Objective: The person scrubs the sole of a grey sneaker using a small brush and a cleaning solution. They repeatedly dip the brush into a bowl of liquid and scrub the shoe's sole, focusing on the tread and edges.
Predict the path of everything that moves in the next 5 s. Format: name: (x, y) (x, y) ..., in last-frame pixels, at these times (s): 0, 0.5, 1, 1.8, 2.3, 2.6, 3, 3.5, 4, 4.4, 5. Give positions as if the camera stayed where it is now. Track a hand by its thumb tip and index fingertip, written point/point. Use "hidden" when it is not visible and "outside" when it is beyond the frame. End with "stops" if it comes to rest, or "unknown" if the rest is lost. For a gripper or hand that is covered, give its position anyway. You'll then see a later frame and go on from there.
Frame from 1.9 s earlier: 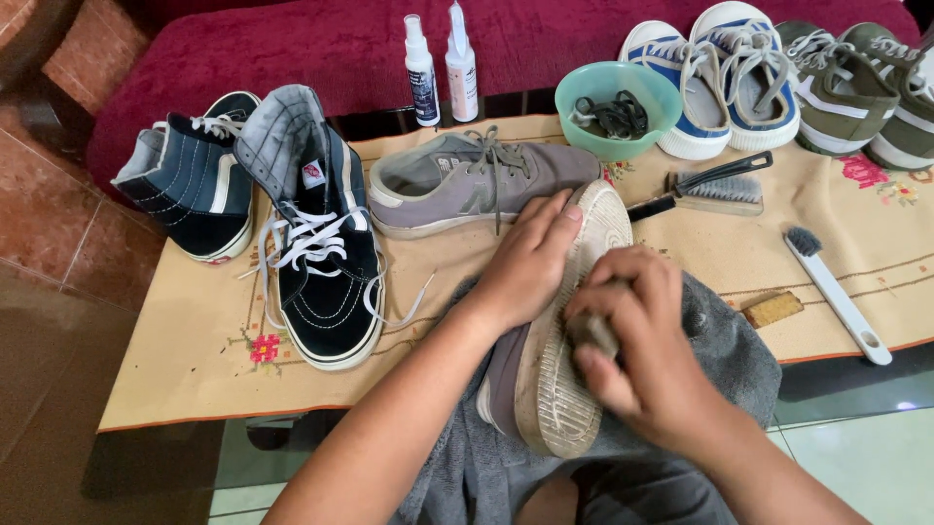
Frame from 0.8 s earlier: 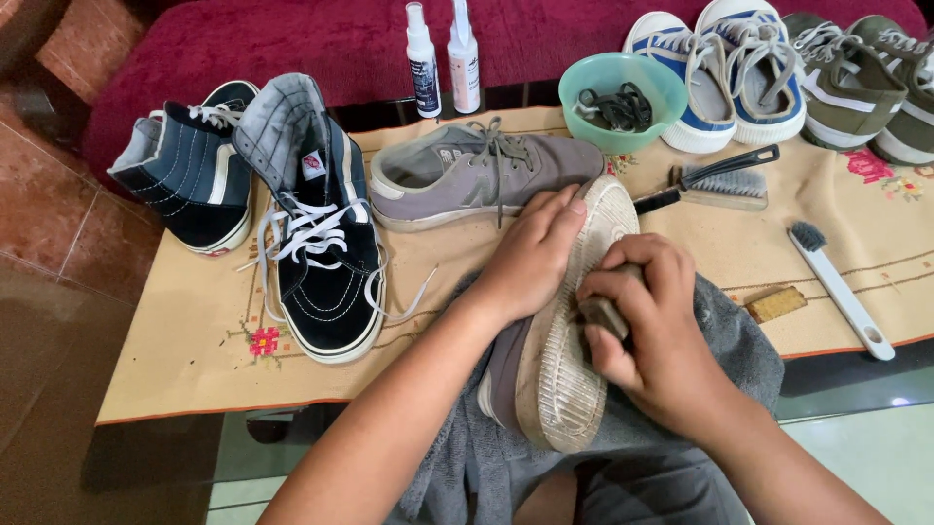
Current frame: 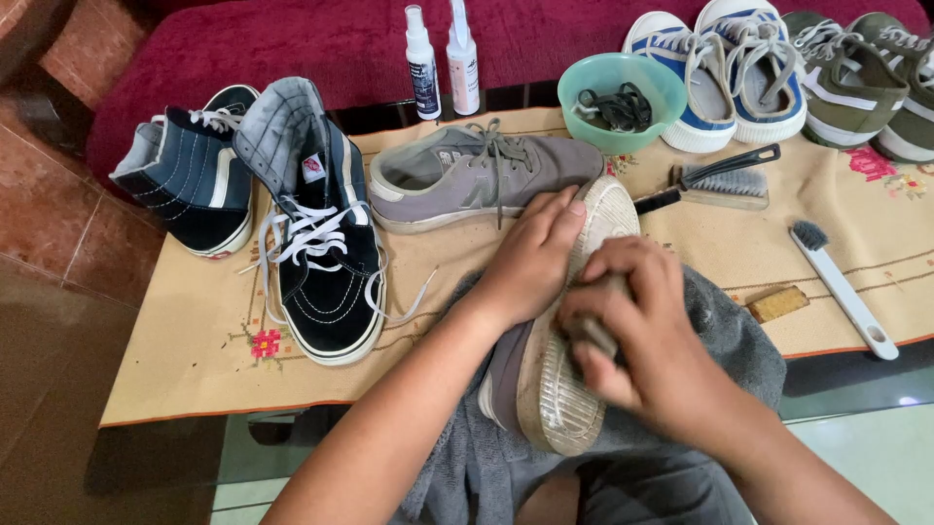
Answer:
small wooden scrub brush: (598, 316) (619, 342) (601, 411) (588, 399) (604, 381) (595, 386) (582, 376) (600, 368) (636, 345) (632, 341) (613, 418)
right hand: (581, 347)/(570, 314) (601, 394)/(580, 352) (586, 451)/(564, 408) (579, 429)/(556, 386) (589, 406)/(571, 369) (584, 417)/(564, 373) (574, 403)/(555, 360) (587, 391)/(569, 353) (615, 379)/(607, 339) (613, 372)/(608, 330) (609, 437)/(589, 400)

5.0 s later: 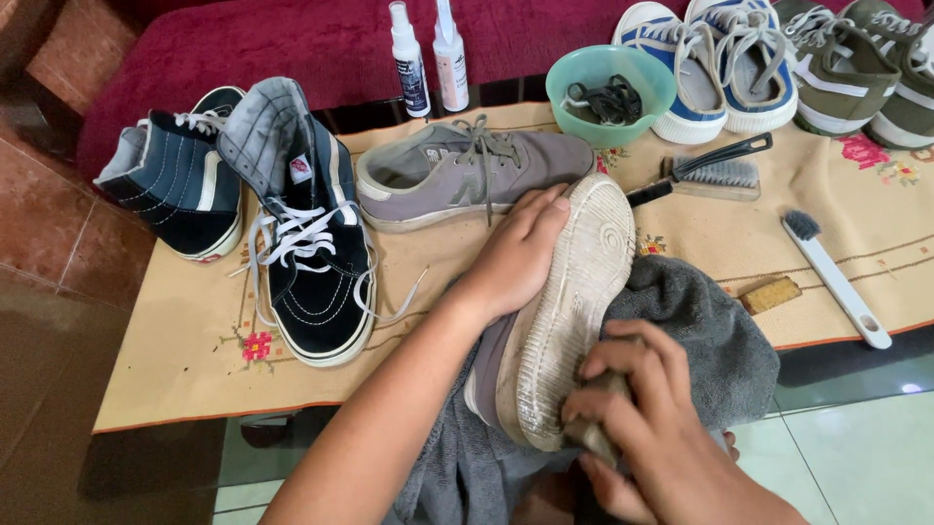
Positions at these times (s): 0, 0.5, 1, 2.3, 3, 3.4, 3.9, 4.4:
small wooden scrub brush: (600, 416) (605, 422) (615, 306) (605, 336) (556, 383) (556, 379) (567, 335) (579, 267)
right hand: (596, 435)/(576, 399) (598, 474)/(580, 426) (595, 342)/(594, 308) (585, 376)/(581, 336) (549, 428)/(531, 386) (551, 417)/(534, 374) (555, 363)/(545, 332) (556, 302)/(557, 274)

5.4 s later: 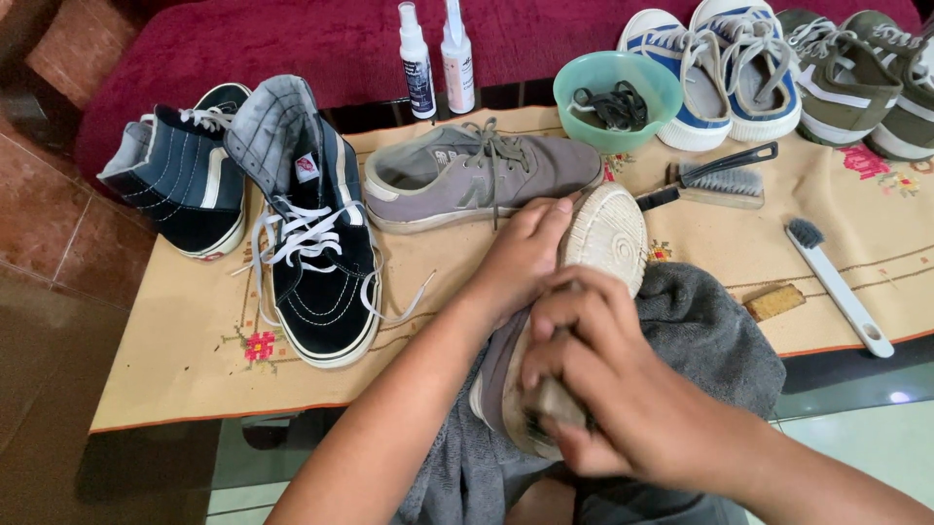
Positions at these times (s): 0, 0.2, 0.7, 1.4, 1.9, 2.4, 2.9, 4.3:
small wooden scrub brush: (553, 379) (595, 262) (594, 269) (567, 391) (584, 313) (597, 250) (614, 197) (608, 187)
left hand: (567, 199)/(589, 201) (569, 200)/(594, 209) (567, 200)/(590, 212) (566, 202)/(585, 210) (565, 202)/(589, 217) (562, 205)/(584, 231) (561, 203)/(587, 219) (563, 206)/(585, 209)
right hand: (557, 395)/(536, 370) (578, 289)/(580, 259) (569, 311)/(569, 282) (561, 433)/(534, 392) (578, 337)/(562, 317) (585, 282)/(576, 253) (592, 226)/(591, 201) (580, 217)/(587, 190)

